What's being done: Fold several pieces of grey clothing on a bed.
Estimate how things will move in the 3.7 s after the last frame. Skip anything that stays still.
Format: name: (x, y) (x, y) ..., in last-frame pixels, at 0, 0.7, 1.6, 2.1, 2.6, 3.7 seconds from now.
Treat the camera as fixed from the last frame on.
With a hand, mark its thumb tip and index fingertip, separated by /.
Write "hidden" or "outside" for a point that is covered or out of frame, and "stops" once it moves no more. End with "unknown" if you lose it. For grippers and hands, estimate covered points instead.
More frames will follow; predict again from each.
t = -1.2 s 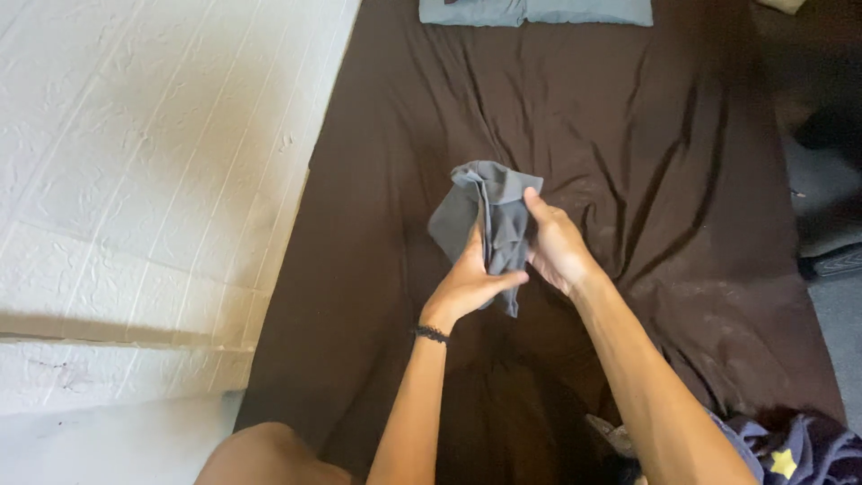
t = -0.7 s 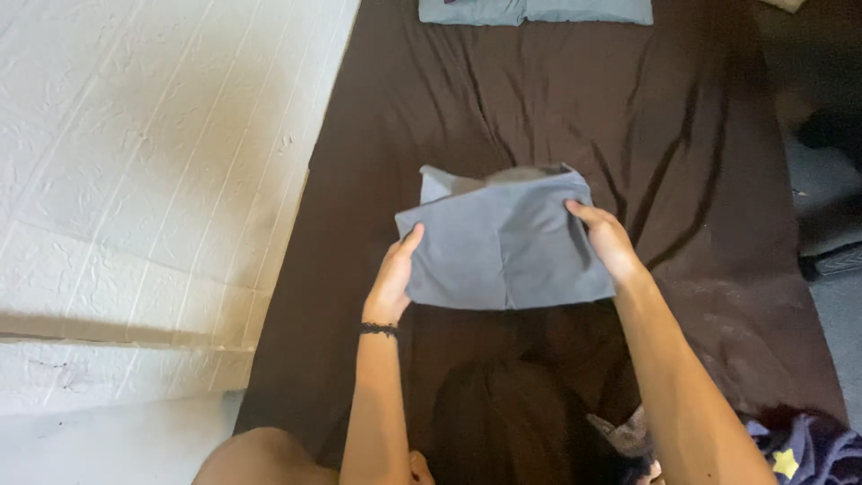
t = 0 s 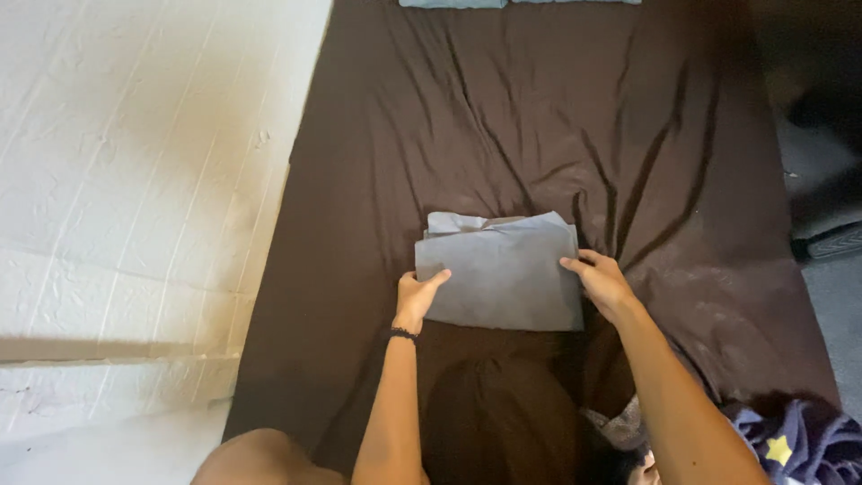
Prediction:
grey shorts: (500, 273) (497, 234) (486, 261) (504, 221) (611, 232) (808, 239)
left hand: (446, 271)/(440, 272) (421, 250)/(406, 228) (440, 265)/(425, 269) (442, 211)/(442, 201) (578, 239)/(580, 221) (717, 216)/(721, 223)
right hand: (563, 259)/(575, 255) (594, 235)/(582, 230) (543, 245)/(548, 254) (576, 218)/(573, 202) (659, 229)/(651, 203) outside

